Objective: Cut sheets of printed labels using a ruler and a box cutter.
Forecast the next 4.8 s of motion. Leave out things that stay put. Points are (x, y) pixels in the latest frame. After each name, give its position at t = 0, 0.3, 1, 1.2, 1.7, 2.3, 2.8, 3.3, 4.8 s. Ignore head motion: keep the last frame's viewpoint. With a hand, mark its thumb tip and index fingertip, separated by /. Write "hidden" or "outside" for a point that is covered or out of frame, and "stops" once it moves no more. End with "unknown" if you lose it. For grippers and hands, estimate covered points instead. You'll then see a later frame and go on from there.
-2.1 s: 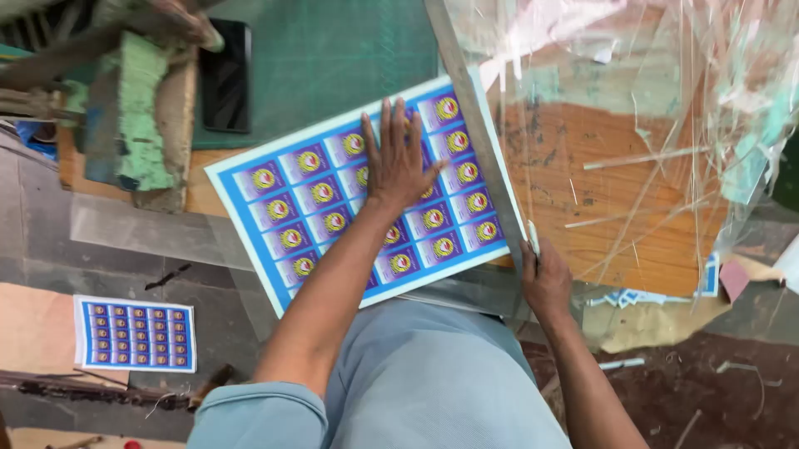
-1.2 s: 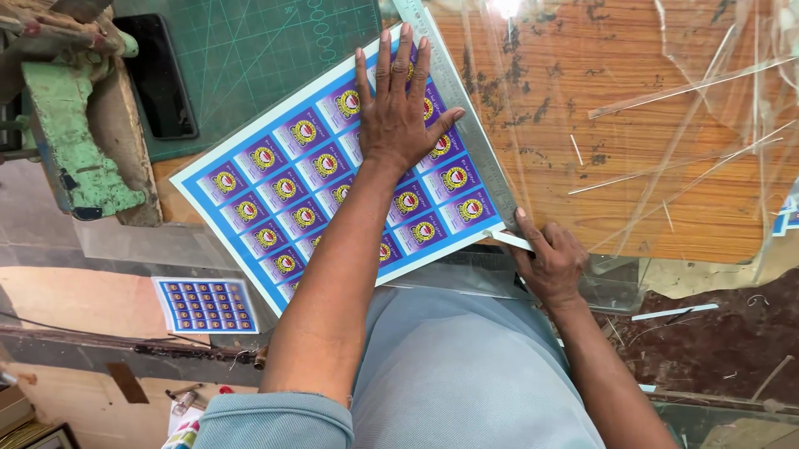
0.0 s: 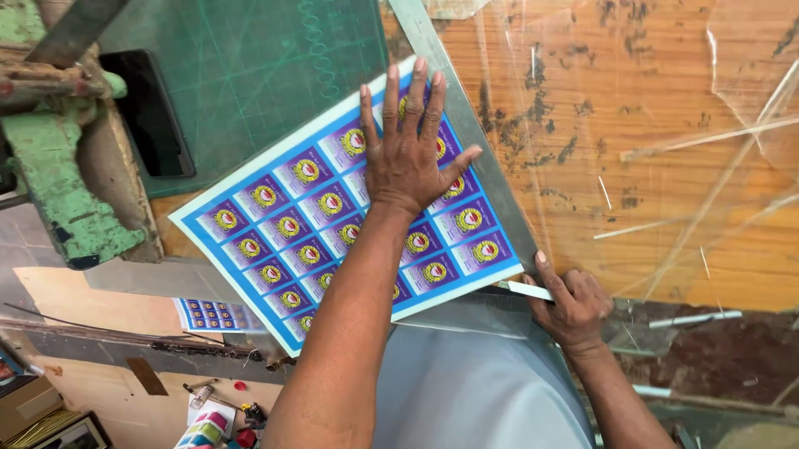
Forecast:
white box cutter: (529, 291) (530, 290) (527, 292) (529, 288) (528, 281) (531, 285) (531, 278) (529, 155) (439, 53)
left hand: (484, 150)/(442, 74) (486, 152)/(442, 77) (482, 156)/(438, 78) (483, 150)/(438, 75) (483, 146)/(444, 73) (487, 151)/(443, 76) (477, 142)/(438, 88) (482, 151)/(448, 94) (489, 150)/(457, 87)
right hand: (527, 275)/(538, 253) (520, 277)/(539, 251) (527, 278)/(537, 254) (529, 274)/(538, 251) (530, 270)/(539, 248) (527, 268)/(539, 245) (527, 265)/(540, 240) (535, 170)/(556, 126) (463, 80)/(461, 38)

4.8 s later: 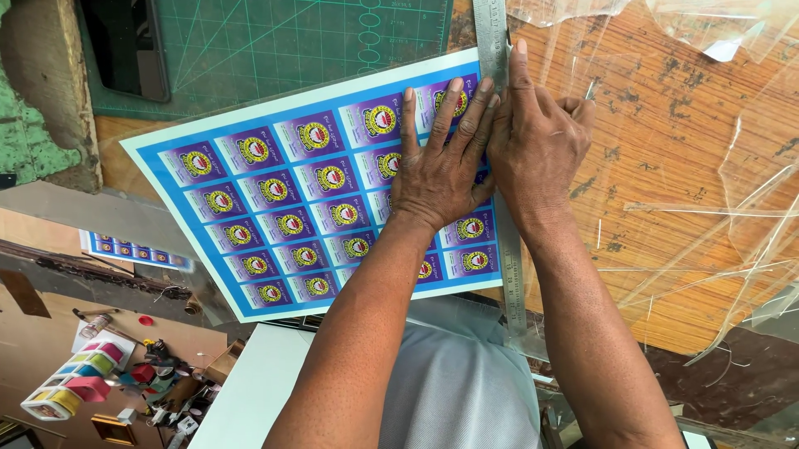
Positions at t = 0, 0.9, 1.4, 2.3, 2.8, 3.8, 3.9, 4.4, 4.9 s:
steel ruler: (503, 162) (501, 169) (506, 164) (504, 169) (508, 179) (490, 158) (491, 153) (482, 150) (488, 164)
white box cutter: (514, 75) (514, 86) (520, 145) (524, 249) (531, 313) (610, 308) stops
left hand: (508, 171)/(498, 98) (508, 169)/(496, 92) (510, 158)/(495, 88) (504, 155)/(493, 90) (504, 155)/(493, 90) (495, 152)/(472, 85) (493, 151)/(470, 86) (487, 150)/(474, 86) (489, 152)/(481, 86)
right hand: (509, 94)/(525, 49) (508, 108)/(523, 61) (511, 172)/(526, 129) (524, 274)/(530, 240) (531, 326)/(536, 298) (524, 169)/(540, 150) (509, 153)/(528, 144) (521, 173)/(541, 154) (542, 192)/(553, 188)

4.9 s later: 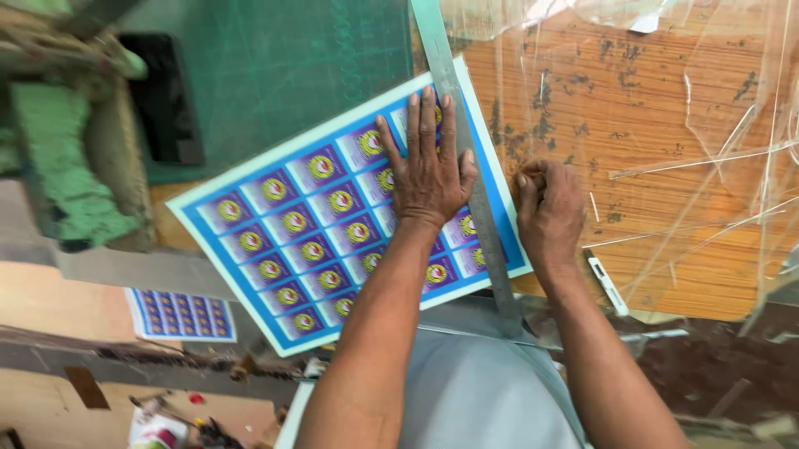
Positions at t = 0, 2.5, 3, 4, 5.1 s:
blue sheet of printed labels: (352, 217) outside outside (424, 300) (514, 182)
steel ruler: (469, 162) (504, 124) (544, 223) (791, 87) outside
left hand: (469, 154)/(446, 99) outside outside/(577, 440) (486, 309)/(502, 298) (344, 186)/(342, 190)
right hand: (523, 178)/(530, 171) (538, 266)/(559, 261) (552, 278)/(574, 270) (686, 312)/(704, 317) (680, 329)/(736, 338)

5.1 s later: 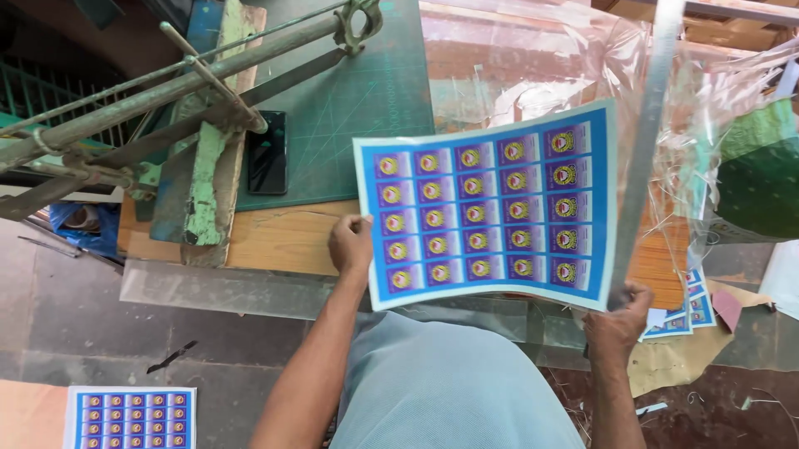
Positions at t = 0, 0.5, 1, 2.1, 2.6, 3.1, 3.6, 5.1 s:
blue sheet of printed labels: (477, 215) (445, 221) (431, 225) (412, 202) stops
steel ruler: (644, 150) (636, 223) outside (510, 193) (509, 204) stops
left hand: (368, 218)/(364, 225) (329, 205)/(324, 211) (324, 205)/(320, 211) (488, 220)/(488, 171) (503, 224)/(503, 155) (502, 225)/(503, 154) (501, 226)/(502, 155) (504, 226)/(518, 172)
right hand: (589, 287)/(619, 286) (656, 323)/(670, 316) (762, 372)/(785, 377) (504, 297)/(520, 278) (505, 304)/(520, 285) stops

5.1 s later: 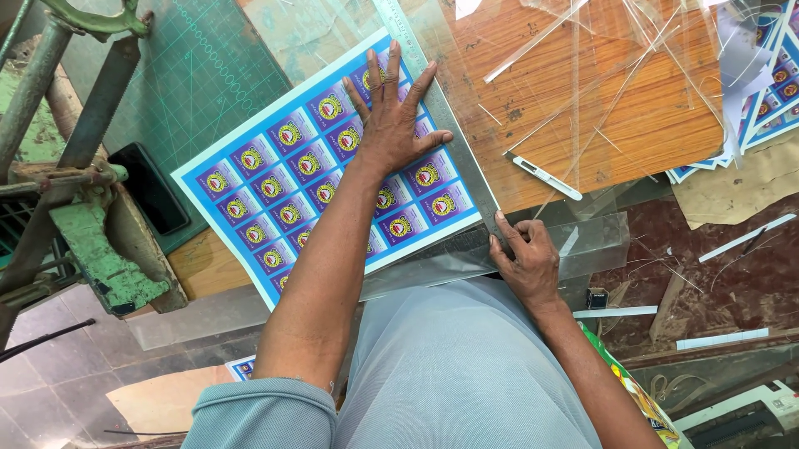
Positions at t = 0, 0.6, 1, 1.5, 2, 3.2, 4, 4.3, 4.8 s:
blue sheet of printed labels: (333, 182) (332, 182) (333, 181) (331, 180) (322, 175) (308, 181) (311, 175) (312, 166) (325, 169)
steel ruler: (446, 121) (444, 121) (446, 123) (452, 144) (450, 138) (442, 148) (441, 134) (440, 118) (444, 113)
white box cutter: (546, 178) (546, 178) (546, 178) (546, 178) (534, 174) hidden (423, 78) (456, 131) (498, 212)
left hand: (453, 146)/(435, 70) (453, 146)/(407, 57) (452, 141)/(405, 56) (453, 151)/(399, 51) (451, 155)/(398, 49) (440, 154)/(395, 53) (430, 129)/(393, 39) (449, 144)/(396, 36) (457, 146)/(402, 39)
right hand: (492, 241)/(497, 215) (493, 240)/(496, 214) (492, 240)/(496, 213) (514, 221)/(523, 192) (527, 175)/(539, 167) (395, 48)/(386, 24) (434, 100)/(424, 65) (464, 156)/(455, 121) (505, 234)/(499, 200)

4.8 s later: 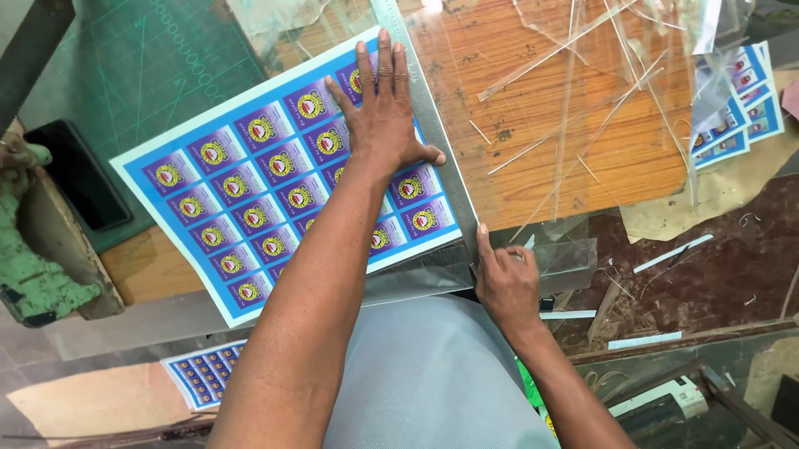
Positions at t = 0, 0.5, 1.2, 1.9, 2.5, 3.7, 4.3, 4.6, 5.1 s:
blue sheet of printed labels: (297, 181) (305, 192) (314, 190) (80, 220) (163, 226) (277, 183) (278, 168) (280, 170) (273, 172)
steel ruler: (432, 131) (424, 101) (431, 117) (514, 50) (483, 79) (413, 149) stops
white box cutter: (482, 239) (497, 246) (518, 221) (625, 191) (601, 166) (563, 176) stops
left hand: (442, 167)/(393, 47) (435, 160)/(389, 67) (214, 279)/(171, 275) outside (152, 398)/(161, 379) (293, 310)/(246, 293) (304, 309)/(254, 280) (304, 302)/(256, 278) (310, 299)/(245, 278)
right hand: (485, 259)/(483, 226) (501, 260)/(497, 230) (493, 240)/(525, 214) (580, 204)/(601, 195) (579, 188)/(620, 154) (377, 188)/(383, 140) (413, 180)/(421, 143) (424, 193)/(427, 156) (476, 176)/(482, 150)

